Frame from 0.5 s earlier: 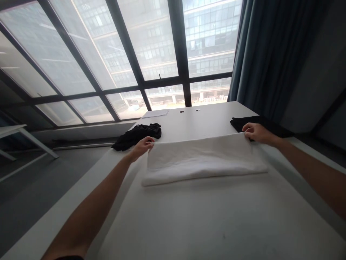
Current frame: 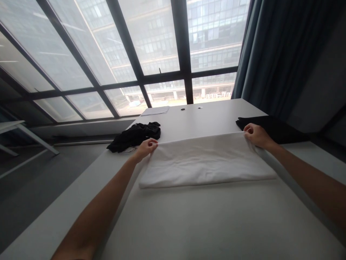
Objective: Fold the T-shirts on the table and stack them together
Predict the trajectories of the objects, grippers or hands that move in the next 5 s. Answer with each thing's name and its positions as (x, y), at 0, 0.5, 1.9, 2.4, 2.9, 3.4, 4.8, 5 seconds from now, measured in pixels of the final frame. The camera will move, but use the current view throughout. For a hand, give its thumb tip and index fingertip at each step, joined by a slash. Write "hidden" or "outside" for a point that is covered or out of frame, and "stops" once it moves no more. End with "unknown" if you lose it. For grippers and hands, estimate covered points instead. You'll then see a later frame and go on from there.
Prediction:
left hand: (159, 146)/(158, 145) (169, 144)/(169, 139) (216, 164)/(217, 152) (211, 165)/(210, 154) (177, 159)/(174, 150) (184, 150)/(179, 143) (188, 151)/(186, 144) (206, 161)/(207, 150)
right hand: (245, 135)/(243, 133) (232, 136)/(231, 134) (221, 149)/(219, 141) (216, 155)/(214, 149) (217, 157)/(215, 150) (218, 157)/(215, 150) (238, 158)/(239, 149) (238, 158)/(238, 149)

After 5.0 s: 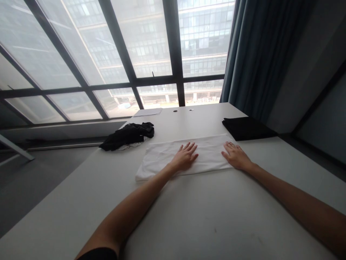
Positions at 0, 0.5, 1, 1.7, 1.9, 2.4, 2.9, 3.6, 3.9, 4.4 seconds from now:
left hand: (196, 155)/(196, 146) (201, 160)/(200, 151) (200, 161)/(200, 150) unknown
right hand: (223, 152)/(223, 145) (210, 150)/(208, 142) (202, 145)/(201, 140) (205, 144)/(206, 140) stops

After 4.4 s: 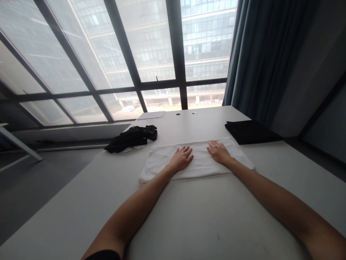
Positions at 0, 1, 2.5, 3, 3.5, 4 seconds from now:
left hand: (193, 156)/(193, 149) (193, 156)/(193, 149) (197, 151)/(195, 143) stops
right hand: (208, 148)/(208, 143) (202, 151)/(200, 145) (198, 147)/(196, 142) (216, 142)/(216, 137) (218, 141)/(219, 135) (212, 146)/(212, 141)

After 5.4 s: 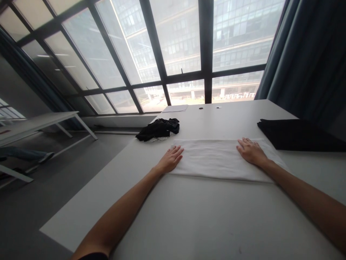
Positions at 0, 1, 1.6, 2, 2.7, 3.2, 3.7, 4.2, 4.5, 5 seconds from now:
left hand: (181, 156)/(183, 150) (205, 182)/(213, 170) (205, 183)/(214, 172) (212, 155)/(214, 148) (214, 147)/(214, 140) (213, 147)/(212, 138) (213, 147)/(212, 139) (213, 147)/(212, 140) (204, 141)/(204, 134) (176, 146)/(171, 146)
right hand: (238, 146)/(238, 141) (237, 144)/(237, 136) (217, 163)/(214, 152) (217, 163)/(215, 153) (218, 146)/(214, 139) (214, 146)/(211, 139) stops

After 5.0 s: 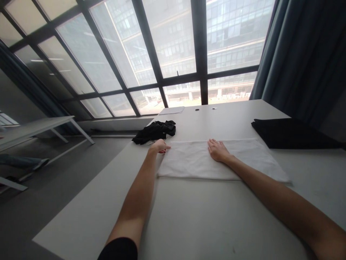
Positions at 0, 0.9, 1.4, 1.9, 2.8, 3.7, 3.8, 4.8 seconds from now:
white T-shirt: (216, 160) (216, 158) (221, 158) (227, 157) (234, 157) (243, 156) stops
left hand: (172, 148)/(167, 149) (178, 139)/(178, 136) (200, 129)/(201, 126) (218, 136)/(213, 122) (248, 176)/(258, 164) (272, 176)/(276, 163) (271, 179)/(276, 166) (229, 149)/(226, 142)
right hand: (209, 147)/(207, 141) (209, 147)/(207, 141) (210, 136)/(208, 136) (214, 133)/(215, 136) unknown

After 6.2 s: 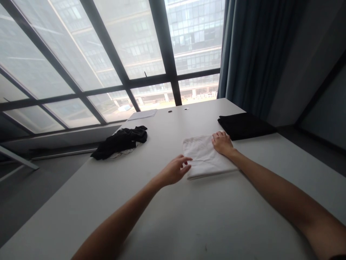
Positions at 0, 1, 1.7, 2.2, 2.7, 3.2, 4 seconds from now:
white T-shirt: (209, 155) (209, 155) (209, 155) (209, 155) (209, 155) (212, 154) (223, 134)
left hand: (190, 166)/(195, 160) (197, 146)/(192, 140) (213, 152)/(210, 143) (204, 146)/(200, 138) (181, 144)/(184, 142) (185, 154)/(185, 148) (200, 136)/(196, 124)
right hand: (213, 139)/(214, 137) (211, 139)/(212, 134) (218, 131)/(216, 125) (212, 139)/(212, 133) (233, 139)/(230, 138) (230, 144)/(232, 144) (239, 121)/(232, 119)

